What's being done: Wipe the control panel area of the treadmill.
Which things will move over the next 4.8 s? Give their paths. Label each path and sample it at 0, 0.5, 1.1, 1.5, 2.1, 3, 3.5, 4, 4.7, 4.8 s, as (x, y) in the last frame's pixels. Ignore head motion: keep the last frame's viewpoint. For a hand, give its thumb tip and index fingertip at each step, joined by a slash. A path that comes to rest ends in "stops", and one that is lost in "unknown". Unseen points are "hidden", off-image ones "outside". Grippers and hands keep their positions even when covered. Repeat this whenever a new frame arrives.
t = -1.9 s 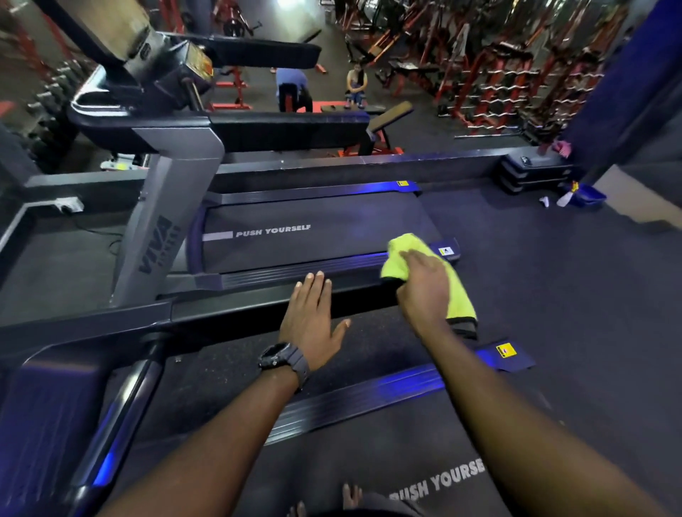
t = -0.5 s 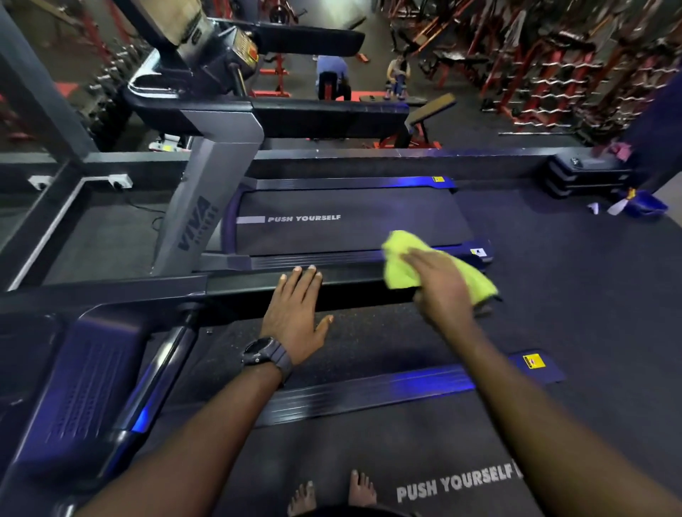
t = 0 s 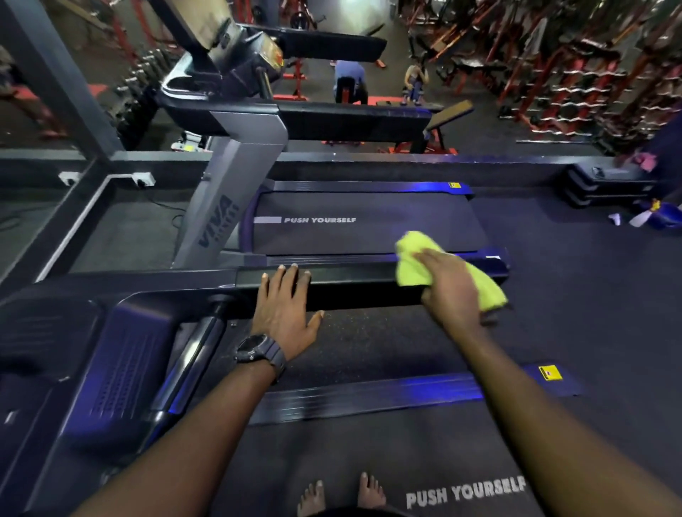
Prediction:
yellow-green cleaning cloth: (442, 271) (400, 274) (283, 273) (389, 270) (474, 271) (458, 319) (443, 320) (485, 307) (484, 293) (459, 302)
left hand: (319, 313)/(302, 277) (275, 310)/(254, 283) (233, 308)/(206, 261) (324, 302)/(322, 281) (423, 305)/(418, 280) (434, 319)/(444, 277) (416, 314)/(421, 271) (441, 303)/(435, 266) (445, 310)/(438, 267) (455, 313)/(442, 266)
right hand: (437, 298)/(420, 261) (370, 300)/(359, 264) (268, 296)/(236, 277) (387, 293)/(364, 258) (478, 298)/(455, 262) (467, 309)/(470, 290) (458, 303)/(456, 301) (478, 303)/(506, 291) (460, 317)/(479, 296) (455, 322)/(469, 299)

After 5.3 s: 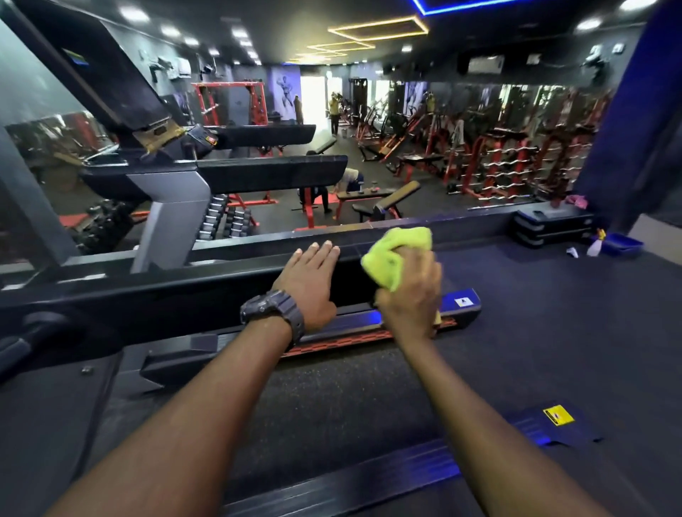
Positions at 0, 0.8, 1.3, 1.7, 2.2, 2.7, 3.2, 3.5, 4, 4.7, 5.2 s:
yellow-green cleaning cloth: (396, 258) (373, 270) (330, 301) (376, 271) (290, 300) (293, 290) (286, 292) (276, 292) (270, 327) (230, 320) (217, 302)
left hand: (328, 297)/(337, 241) (328, 297)/(335, 240) (294, 303)/(294, 248) (267, 305)/(273, 249) (269, 305)/(274, 251) (246, 308)/(255, 252) (220, 318)/(223, 257) (215, 318)/(216, 257) (197, 330)/(185, 264) (180, 326)/(184, 265) (131, 327)/(140, 265)
right hand: (380, 307)/(386, 267) (371, 305)/(378, 266) (354, 332)/(345, 297) (369, 305)/(382, 268) (312, 328)/(303, 288) (309, 327)/(301, 283) (304, 326)/(286, 286) (299, 321)/(276, 284) (268, 329)/(242, 310) (248, 340)/(218, 310) (223, 327)/(198, 306)

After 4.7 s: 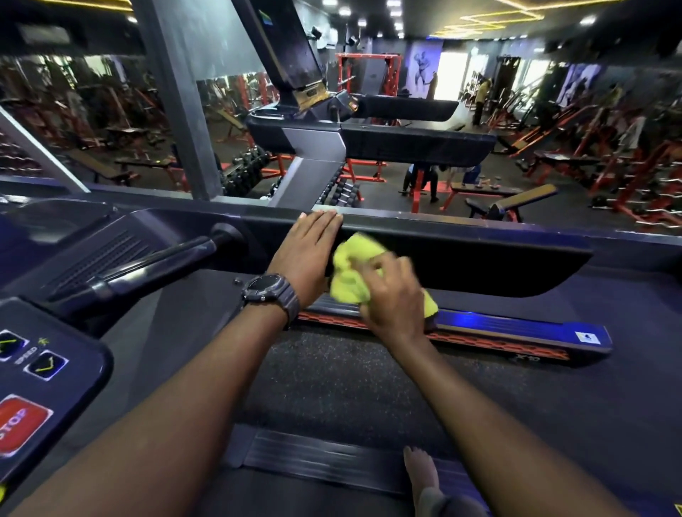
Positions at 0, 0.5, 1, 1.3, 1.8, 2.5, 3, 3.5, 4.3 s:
yellow-green cleaning cloth: (364, 273) (357, 253) (336, 259) (333, 251) (335, 259) (318, 252) (337, 241) (382, 249) (435, 281)
left hand: (321, 266)/(337, 212) (284, 255)/(303, 203) (283, 260)/(301, 204) (266, 255)/(276, 207) (245, 236)/(256, 214) (223, 229)/(249, 205) (238, 234)/(253, 202) (297, 264)/(299, 211) (380, 275)/(388, 224)
right hand: (375, 297)/(357, 261) (357, 277)/(340, 251) (337, 270)/(324, 252) (328, 260)/(314, 247) (287, 270)/(284, 267) (268, 279)/(273, 275) (300, 256)/(297, 252) (359, 261)/(348, 253) (440, 314)/(425, 279)

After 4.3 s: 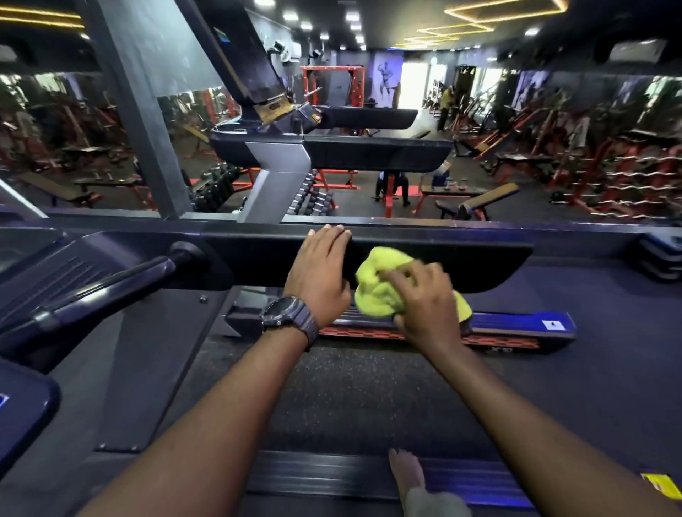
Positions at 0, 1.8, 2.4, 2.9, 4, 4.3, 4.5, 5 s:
yellow-green cleaning cloth: (394, 284) (370, 309) (506, 300) (498, 230) (486, 219) (470, 214) (478, 219) (445, 224)
left hand: (340, 281)/(345, 232) (360, 273)/(350, 237) (451, 278)/(436, 224) (472, 303)/(429, 224) (474, 232)/(440, 240) (485, 231)/(435, 230) (484, 234)/(436, 230) (473, 227)/(434, 232)
right hand: (402, 314)/(384, 282) (362, 311)/(358, 305) (515, 296)/(530, 278) (513, 241)/(485, 209) (488, 224)/(469, 216) (480, 218)/(456, 205) (489, 225)/(471, 209) (457, 235)/(439, 216)

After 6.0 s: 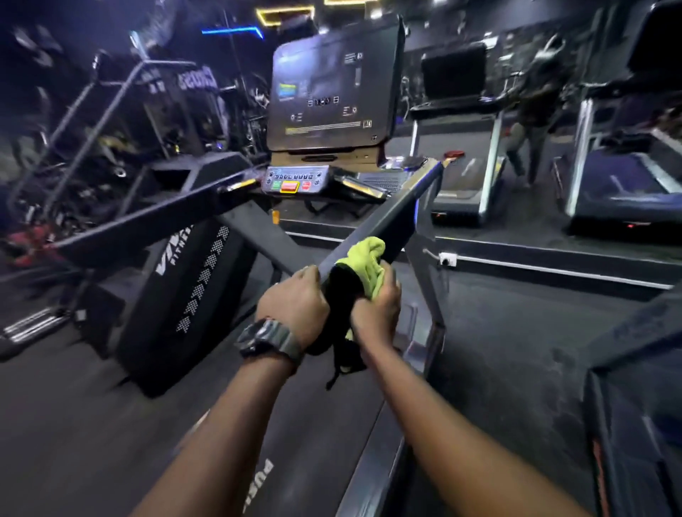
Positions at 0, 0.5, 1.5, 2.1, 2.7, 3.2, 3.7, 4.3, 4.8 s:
yellow-green cleaning cloth: (356, 284) (368, 273) (405, 228) (412, 219) (389, 286) (327, 345) (456, 378) hidden hidden
left hand: (319, 284)/(320, 278) (353, 288)/(337, 250) (406, 242)/(375, 230) (410, 225)/(393, 212) (391, 223)/(378, 228) (325, 281)/(328, 286) (405, 336)/(405, 313) unknown
right hand: (357, 305)/(371, 267) (357, 298)/(370, 267) (414, 244)/(415, 217) (407, 236)/(414, 220) (389, 261)/(387, 259) (328, 358)/(331, 310) (477, 379)/(463, 307) unknown

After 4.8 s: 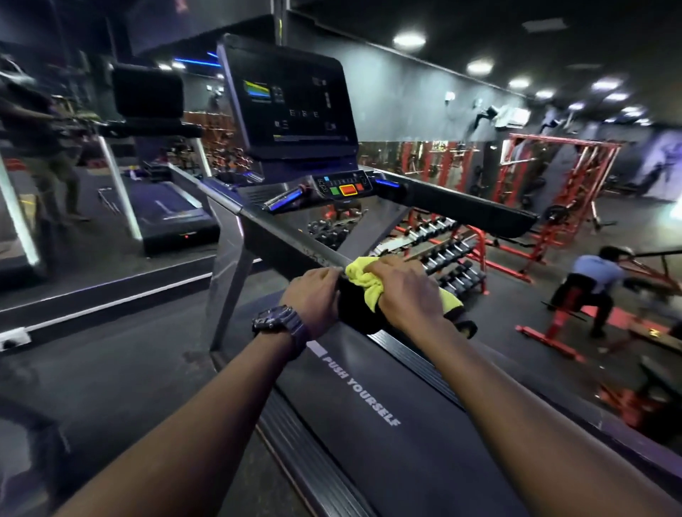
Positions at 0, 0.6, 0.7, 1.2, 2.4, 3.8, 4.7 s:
yellow-green cleaning cloth: (384, 286) (368, 275) (379, 291) (374, 288) (367, 287) (314, 344) (349, 328)
left hand: (337, 291)/(337, 277) (330, 265)/(341, 257) (326, 267)/(339, 260) (320, 280)/(338, 261) (304, 283)/(332, 264) (323, 285)/(355, 270) (317, 263)/(344, 260)
right hand: (387, 277)/(364, 262) (373, 279)/(352, 262) (391, 302)/(372, 276) (363, 278)/(377, 256) (360, 290)/(378, 265) (339, 330)/(359, 336) (369, 330)/(402, 335)

